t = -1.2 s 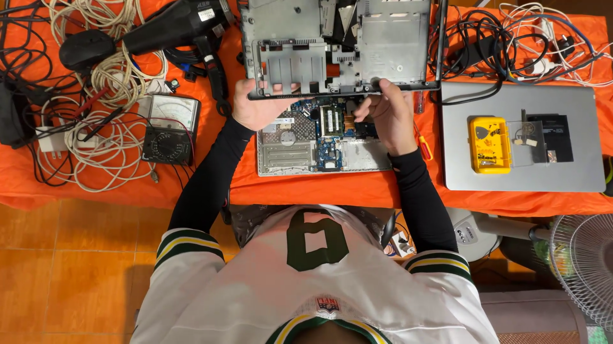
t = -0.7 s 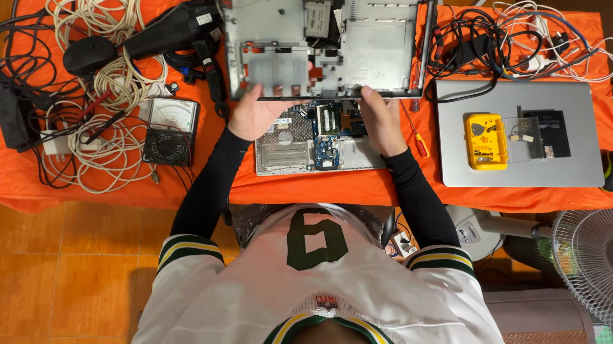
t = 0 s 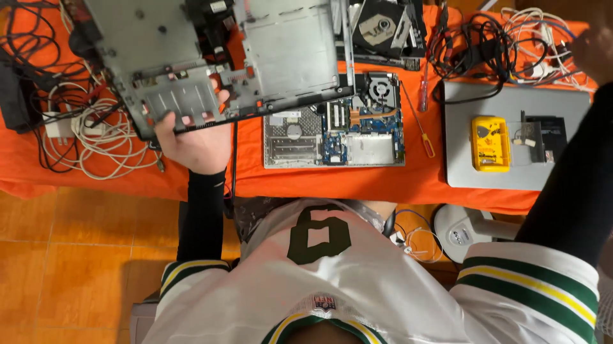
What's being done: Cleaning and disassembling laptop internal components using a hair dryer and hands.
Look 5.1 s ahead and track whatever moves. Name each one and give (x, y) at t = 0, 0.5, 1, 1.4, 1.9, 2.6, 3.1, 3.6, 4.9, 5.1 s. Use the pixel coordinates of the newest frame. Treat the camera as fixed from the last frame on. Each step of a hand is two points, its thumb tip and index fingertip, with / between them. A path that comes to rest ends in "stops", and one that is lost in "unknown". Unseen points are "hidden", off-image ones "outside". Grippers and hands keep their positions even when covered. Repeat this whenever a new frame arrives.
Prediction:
gray laptop bottom casing: (216, 46) (145, 45) (111, 54) (101, 58) (92, 49) (264, 33) (280, 39) (270, 41) (262, 44) (262, 46)
black hair dryer: (215, 19) (215, 19) (215, 19) (225, 2) outside (466, 92) (433, 100) (404, 93) (410, 87) (409, 88)
left hand: (168, 111)/(174, 71) (87, 99)/(107, 68) (63, 123)/(58, 85) (70, 139)/(70, 78) (83, 127)/(82, 71) (244, 93)/(243, 52) (275, 90)/(277, 60) (274, 96)/(267, 64) (269, 97)/(277, 76) (272, 100)/(277, 77)

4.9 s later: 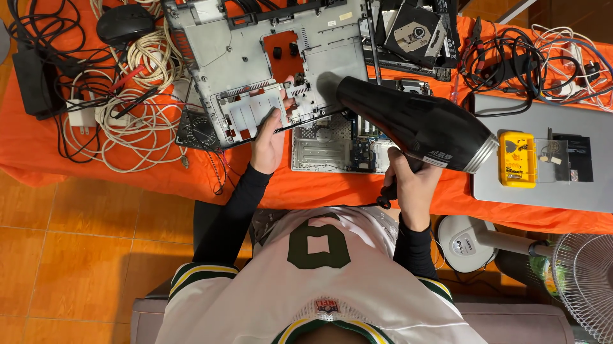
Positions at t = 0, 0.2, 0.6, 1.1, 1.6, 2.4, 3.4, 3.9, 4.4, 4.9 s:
black hair dryer: (421, 126) (421, 126) (412, 125) (423, 126) (417, 124) (413, 121) (411, 120) (410, 119) (411, 120) (421, 118)
left hand: (274, 114)/(284, 94) (278, 117)/(284, 94) (288, 120)/(290, 99) (286, 117)/(290, 99) (279, 120)/(283, 100) (278, 122)/(280, 101) (276, 118)/(275, 96) (276, 118)/(275, 97) (276, 118)/(274, 97) (271, 120)/(274, 100)
right hand: (393, 151)/(402, 142) (392, 151)/(402, 144) (385, 153)/(394, 151) (395, 151)/(403, 147) (395, 152)/(396, 151) (399, 149)/(397, 148) (397, 148)/(395, 147) (397, 149)/(395, 147) (397, 149)/(395, 147) (407, 147)/(405, 148)

